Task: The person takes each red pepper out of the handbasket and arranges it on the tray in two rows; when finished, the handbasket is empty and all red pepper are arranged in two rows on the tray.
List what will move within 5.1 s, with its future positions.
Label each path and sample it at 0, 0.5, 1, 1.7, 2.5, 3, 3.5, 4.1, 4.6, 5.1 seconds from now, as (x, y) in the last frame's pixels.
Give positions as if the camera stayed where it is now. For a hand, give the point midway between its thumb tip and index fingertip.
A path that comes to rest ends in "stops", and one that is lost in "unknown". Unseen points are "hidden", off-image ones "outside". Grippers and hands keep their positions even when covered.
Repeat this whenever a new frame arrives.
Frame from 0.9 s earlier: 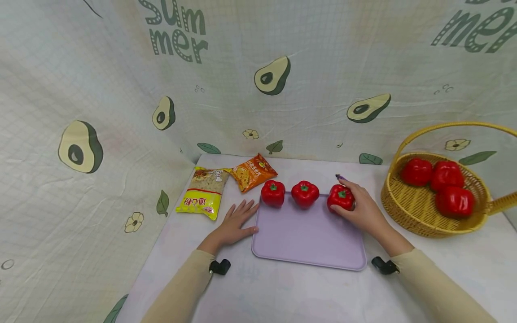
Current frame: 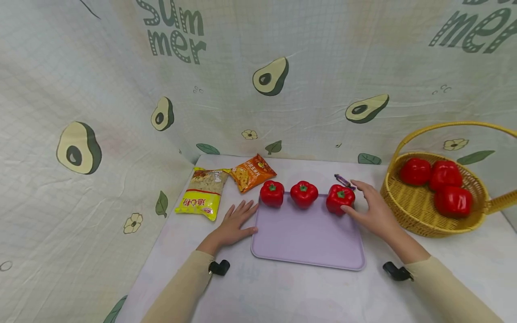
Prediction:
red bell pepper: (453, 201) (453, 201) (453, 201) (453, 201) (446, 195) (438, 202) (430, 200) (427, 200) stops
right hand: (351, 196) (372, 191) (398, 187) (443, 184) (452, 188) (448, 199) (438, 197) (433, 196) stops

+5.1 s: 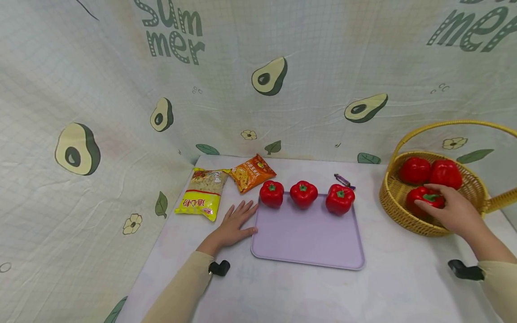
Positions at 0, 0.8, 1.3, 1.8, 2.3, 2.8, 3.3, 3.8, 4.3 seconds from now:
red bell pepper: (426, 201) (427, 201) (427, 199) (427, 197) (422, 197) (409, 202) (390, 210) (371, 215) (353, 219)
right hand: (430, 197) (431, 196) (432, 194) (432, 192) (425, 193) (409, 199) (390, 208) (370, 216) (349, 219)

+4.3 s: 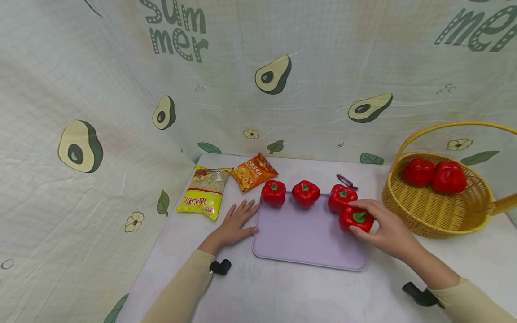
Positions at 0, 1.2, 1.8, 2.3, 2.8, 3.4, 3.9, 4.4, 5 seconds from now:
red bell pepper: (356, 220) (305, 222) (285, 220) (276, 219) stops
right hand: (352, 220) (302, 225) (281, 222) (272, 221) (272, 221) (274, 221) (283, 222) (297, 221) (318, 219)

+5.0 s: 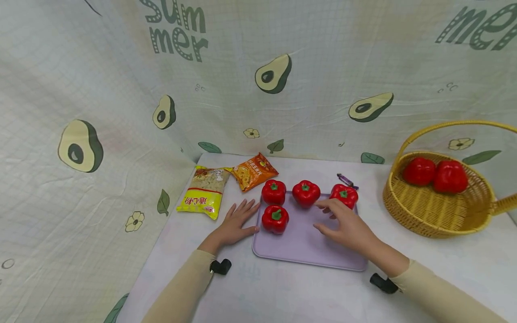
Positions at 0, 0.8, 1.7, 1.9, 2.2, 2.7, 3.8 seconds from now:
right hand: (318, 219) (359, 202) (407, 177) (415, 172) (422, 165) (423, 157) (417, 166)

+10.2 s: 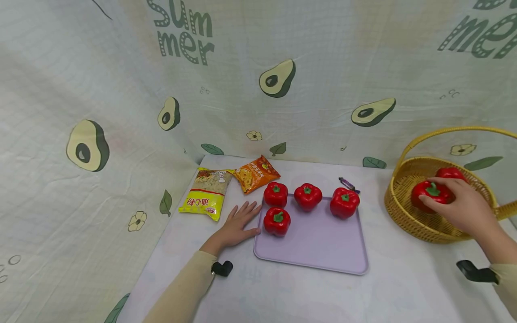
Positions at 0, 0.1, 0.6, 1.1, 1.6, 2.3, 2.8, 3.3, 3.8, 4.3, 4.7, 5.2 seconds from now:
red bell pepper: (431, 196) (430, 195) (428, 197) (423, 200) (414, 205) (398, 214) (384, 219) (371, 224) (354, 227) (338, 228) (326, 226) (316, 224)
right hand: (436, 190) (436, 190) (433, 192) (424, 195) (413, 204) (397, 213) (383, 219) (369, 226) (352, 227) (335, 228) (324, 227) (312, 225)

